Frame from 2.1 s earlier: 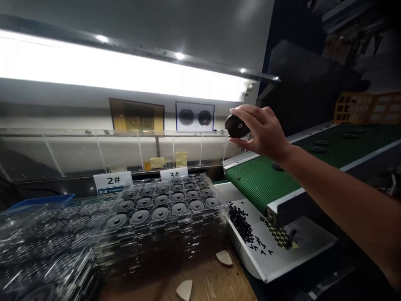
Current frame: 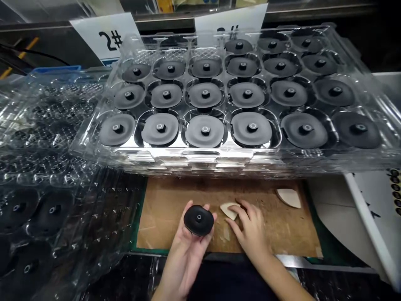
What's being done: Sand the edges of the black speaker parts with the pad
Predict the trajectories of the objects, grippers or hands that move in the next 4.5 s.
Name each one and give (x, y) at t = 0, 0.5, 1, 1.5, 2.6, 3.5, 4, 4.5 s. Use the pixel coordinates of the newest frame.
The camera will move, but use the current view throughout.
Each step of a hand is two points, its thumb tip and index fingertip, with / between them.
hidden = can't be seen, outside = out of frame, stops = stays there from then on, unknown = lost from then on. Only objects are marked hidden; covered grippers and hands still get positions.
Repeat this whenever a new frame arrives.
black oval speaker part: (199, 220) (196, 223) (192, 224) (191, 229) (208, 224) (223, 251) (216, 241) (214, 227)
cream wedge-shaped sanding pad: (229, 210) (214, 235) (211, 237) (212, 243) (244, 245) (247, 290) (239, 277) (236, 245)
left hand: (183, 223)/(191, 203) (191, 232)/(186, 207) (190, 236)/(180, 210) (197, 242)/(179, 213) (204, 237)/(195, 207) (236, 270)/(207, 226) (223, 260)/(199, 221) (204, 241)/(200, 204)
right hand: (229, 217)/(228, 209) (219, 238)/(206, 227) (217, 243)/(203, 233) (216, 245)/(204, 233) (249, 229)/(234, 233) (248, 268)/(235, 263) (242, 259)/(227, 253) (235, 239)/(230, 233)

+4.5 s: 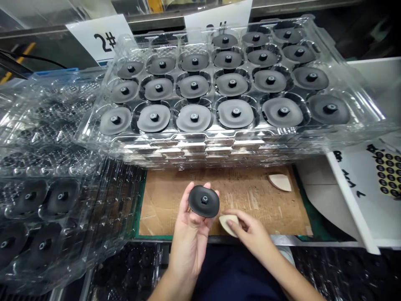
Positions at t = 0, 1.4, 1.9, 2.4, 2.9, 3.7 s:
black oval speaker part: (204, 201) (229, 229) (229, 239) (220, 219) (221, 228) hidden
cream wedge-shaped sanding pad: (229, 224) (223, 244) (241, 192) (241, 207) (225, 225) hidden
left hand: (194, 211)/(193, 185) (234, 242)/(233, 216) (217, 257)/(225, 205) (210, 228)/(215, 196) (224, 232)/(218, 204) unknown
right hand: (228, 219)/(224, 215) (246, 247)/(223, 252) (239, 196)/(227, 183) (242, 208)/(235, 202) (225, 229)/(206, 223) (242, 239)/(219, 238)

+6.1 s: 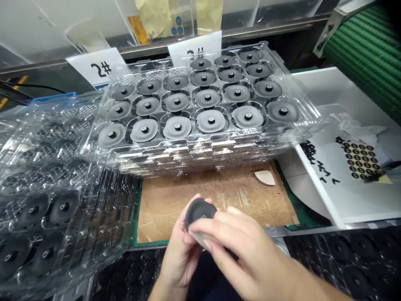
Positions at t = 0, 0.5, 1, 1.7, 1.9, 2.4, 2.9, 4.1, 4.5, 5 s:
black oval speaker part: (202, 218) (206, 222) (209, 240) (210, 225) (201, 224) (216, 233) hidden (205, 224) (217, 242) (199, 215)
cream wedge-shaped sanding pad: (203, 239) (220, 217) (203, 229) (216, 216) (207, 247) (228, 221) hidden (214, 241) (211, 237) (207, 232)
left hand: (198, 227)/(200, 198) (192, 233)/(201, 199) (191, 238)/(205, 203) (193, 232)/(205, 201) (195, 232)/(201, 204) (205, 243)/(211, 206) unknown
right hand: (207, 232)/(188, 230) (226, 219)/(209, 215) (206, 228)/(188, 236) (227, 218)/(211, 205) (204, 239)/(188, 238) (233, 225)/(216, 222) (210, 219)/(194, 222) (220, 236)/(201, 234) (212, 227)/(197, 239) (226, 218)/(218, 215)

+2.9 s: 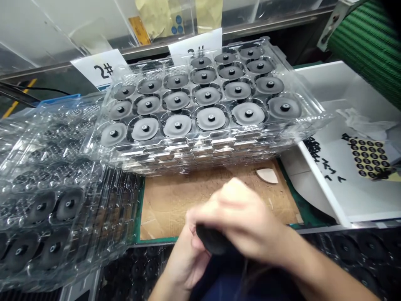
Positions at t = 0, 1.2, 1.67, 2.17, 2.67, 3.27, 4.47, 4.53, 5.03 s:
black oval speaker part: hidden (206, 223) (217, 241) (201, 214) (210, 217) (219, 218) (237, 220) (232, 219) (241, 230)
cream wedge-shaped sanding pad: hidden (214, 239) (211, 235) (208, 231) (205, 227) (255, 209) (255, 222) (257, 242) (266, 221)
right hand: (210, 218)/(195, 221) (221, 235)/(202, 233) (212, 226)/(198, 238) (228, 218)/(220, 215) (214, 219)/(199, 216) (255, 204)/(246, 199) (260, 223)/(239, 213) (246, 228)/(228, 225) (270, 223)/(248, 217)

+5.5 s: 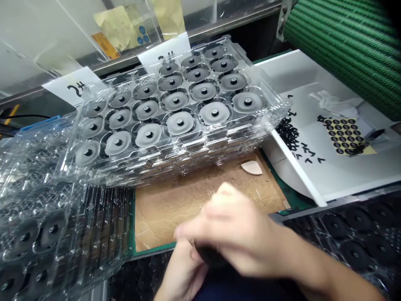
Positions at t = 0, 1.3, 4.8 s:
black oval speaker part: (212, 249) (196, 240) outside
left hand: (210, 237)/(211, 205) (186, 280)/(124, 246) unknown
right hand: (203, 224)/(186, 225) (196, 241)/(193, 233) unknown

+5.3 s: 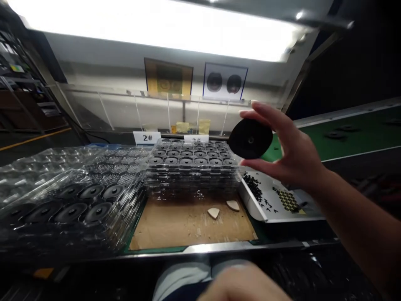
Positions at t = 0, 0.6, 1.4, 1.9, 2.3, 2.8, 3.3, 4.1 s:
cream wedge-shaped sanding pad: (214, 213) (214, 213) (196, 195) (198, 196) (200, 190) (206, 195) (204, 195) (206, 190)
black oval speaker part: (251, 139) (201, 213) (193, 200) (192, 198) (196, 198) (194, 194) (196, 191) (196, 191)
left hand: outside/(222, 227) (194, 209)/(197, 206) (191, 197)/(192, 199) (192, 195)/(191, 195) (194, 196)/(191, 195) (192, 192)/(190, 192) (197, 191)/(191, 188) (197, 192)/(189, 188)
right hand: (239, 165)/(250, 104) (202, 222)/(203, 204) (199, 196)/(193, 191) (200, 196)/(194, 191) (201, 195)/(196, 190) (207, 196)/(202, 191) stops

